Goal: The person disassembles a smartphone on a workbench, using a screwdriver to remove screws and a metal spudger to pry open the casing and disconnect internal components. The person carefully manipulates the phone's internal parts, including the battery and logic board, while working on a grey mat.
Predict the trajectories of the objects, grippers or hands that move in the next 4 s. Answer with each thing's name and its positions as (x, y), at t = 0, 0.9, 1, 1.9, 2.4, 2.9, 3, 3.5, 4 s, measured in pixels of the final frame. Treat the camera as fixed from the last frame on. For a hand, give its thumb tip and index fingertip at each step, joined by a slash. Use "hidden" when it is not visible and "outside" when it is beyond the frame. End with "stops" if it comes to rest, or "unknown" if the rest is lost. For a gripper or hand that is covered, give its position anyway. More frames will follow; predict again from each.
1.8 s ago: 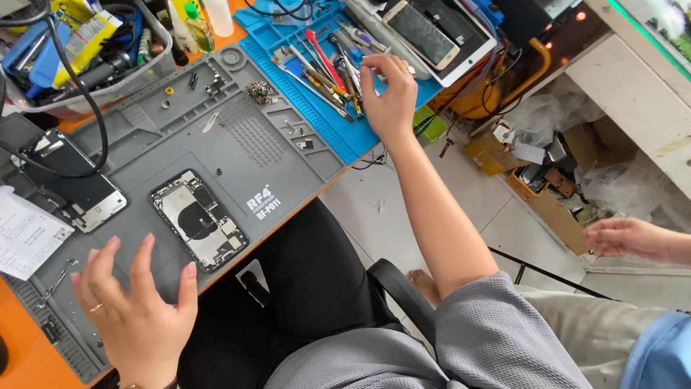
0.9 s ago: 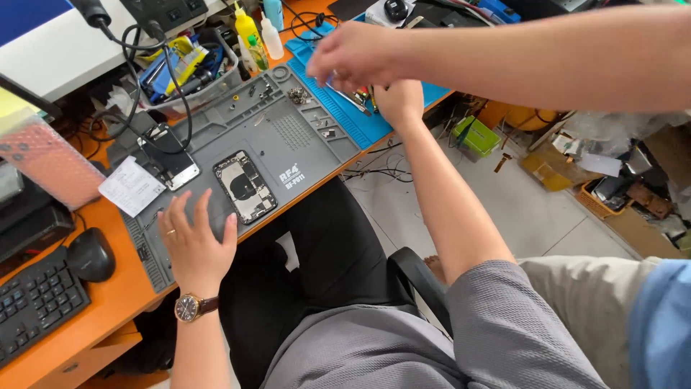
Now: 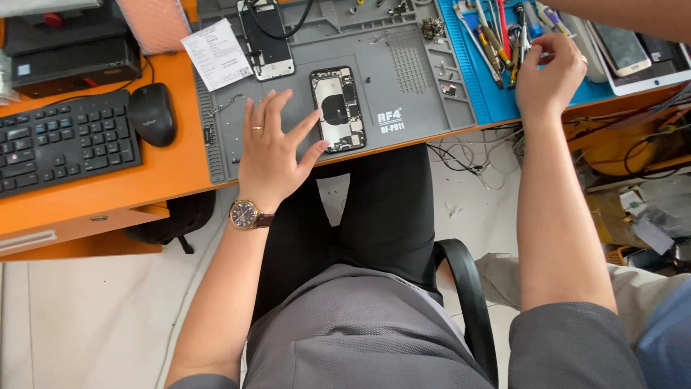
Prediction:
left hand: (327, 140)/(318, 113) (328, 144)/(322, 113) (327, 141)/(322, 111) (321, 141)/(311, 114) (319, 140)/(313, 112) (319, 141)/(315, 114) (320, 142)/(315, 113) (322, 143)/(319, 120) (338, 149)/(329, 128)
right hand: (541, 46)/(531, 47) (608, 31)/(591, 28) (595, 28)/(580, 24) unknown

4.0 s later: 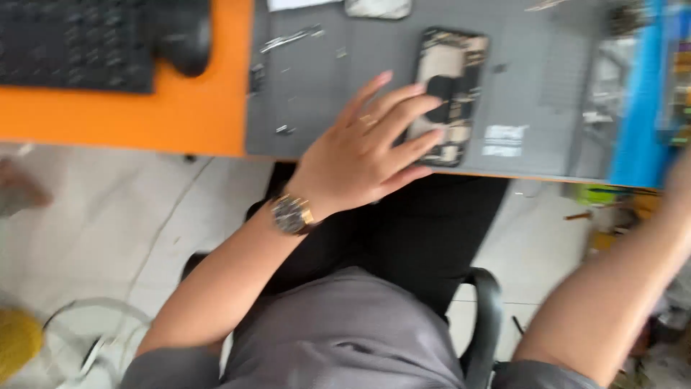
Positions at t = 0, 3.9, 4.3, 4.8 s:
yellow precision screwdriver: hidden (524, 178) (539, 155) (488, 188)
left hand: (431, 161)/(434, 130) (421, 124)/(423, 107) (442, 134)/(448, 99) (447, 150)/(441, 127)

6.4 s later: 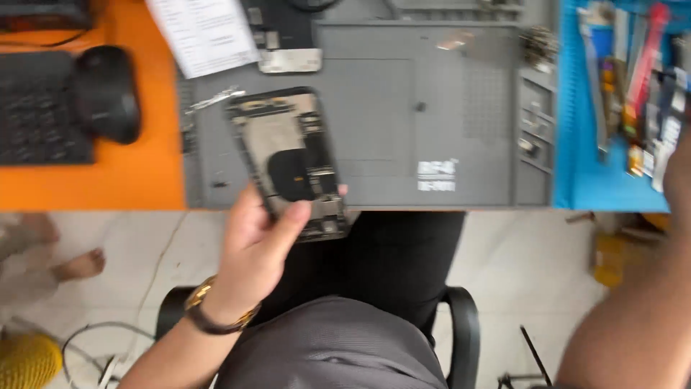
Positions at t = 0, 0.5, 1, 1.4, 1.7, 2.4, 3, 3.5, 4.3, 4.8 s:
opened black smartphone chassis: (289, 164) (285, 155) (288, 168) (296, 184) (296, 186) (293, 185) (294, 192) (310, 191) (275, 186) (270, 182)
metal tweezers: hidden hidden hidden (362, 250) (346, 257) (347, 258) (351, 253) (389, 259) (356, 237) (376, 238)
left hand: (304, 204)/(312, 175) (258, 202)/(266, 147) (278, 219)/(279, 169) (287, 240)/(292, 196) (287, 244)/(291, 196) (285, 242)/(288, 193) (290, 237)/(285, 216) (301, 241)/(295, 223) (320, 226)/(274, 179) (320, 226)/(271, 167)

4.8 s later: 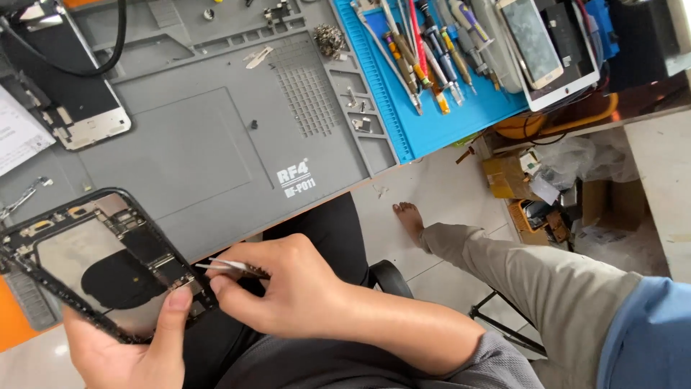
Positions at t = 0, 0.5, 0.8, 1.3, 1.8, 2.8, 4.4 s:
opened black smartphone chassis: (108, 267) (174, 247) (160, 241) (149, 240) (148, 242) (114, 239) (161, 213)
metal tweezers: (238, 269) (263, 256) (261, 247) (259, 246) (265, 241) (320, 92) hidden
small black SIM tray: hidden hidden (216, 270) (210, 270) (212, 271) (260, 102) (260, 102)
left hand: (184, 285)/(97, 253) (193, 286)/(165, 261) (176, 287)/(156, 283) (163, 284)/(143, 270) (160, 288)/(141, 276) (138, 284)/(112, 261) (163, 291)/(158, 274)
right hand: (219, 282)/(222, 286) (231, 273)/(235, 281) (228, 266)/(237, 268) (229, 260)/(223, 256) (231, 264)/(231, 253) (288, 91)/(285, 85) (505, 110)/(489, 114)

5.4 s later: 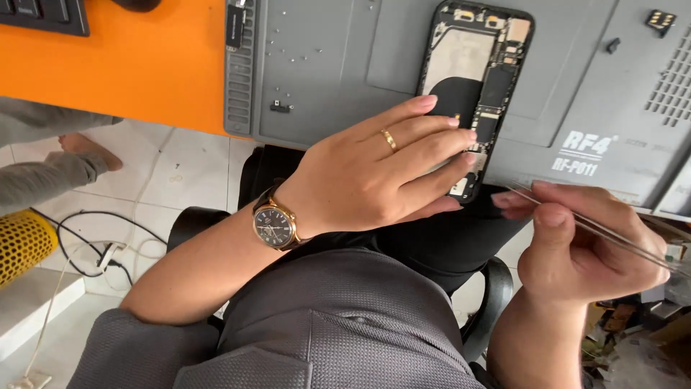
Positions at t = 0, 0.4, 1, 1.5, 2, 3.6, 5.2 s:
opened black smartphone chassis: (475, 99) (471, 95) (475, 98) (473, 100) (474, 101) (487, 97) (489, 103)
metal tweezers: (594, 228) (565, 209) (570, 208) (566, 211) (566, 214) hidden hidden
left hand: (471, 194)/(465, 157) (470, 189)/(465, 153) (470, 188)/(466, 157) (470, 187)/(464, 158) (472, 186)/(465, 156) (470, 190)/(483, 155) (477, 190)/(479, 156)
right hand: (554, 204)/(544, 189) (530, 192)/(526, 179) (532, 182)/(524, 177) (528, 190)/(522, 181) (529, 192)/(522, 182) unknown

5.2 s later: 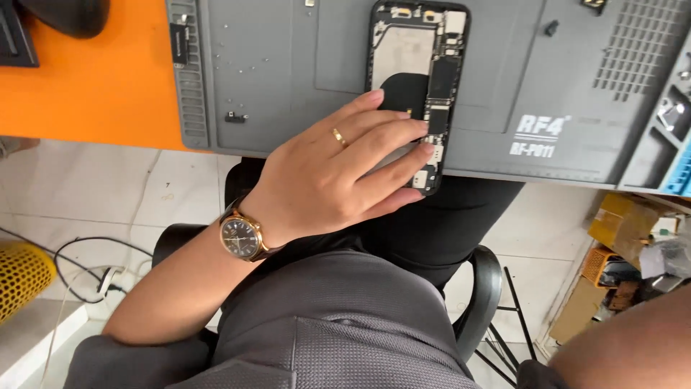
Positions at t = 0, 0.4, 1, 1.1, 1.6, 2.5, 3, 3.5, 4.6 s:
yellow precision screwdriver: hidden (542, 169) (509, 162) (504, 164) (495, 161) (459, 155) (514, 188) (641, 12) (538, 154)
left hand: (426, 182)/(423, 149) (426, 185)/(416, 156) (425, 185)/(413, 154) (425, 185)/(415, 151) (429, 177)/(404, 129) (421, 185)/(408, 133) (421, 187)/(408, 150) (428, 183)/(412, 93) (416, 173)/(422, 138)

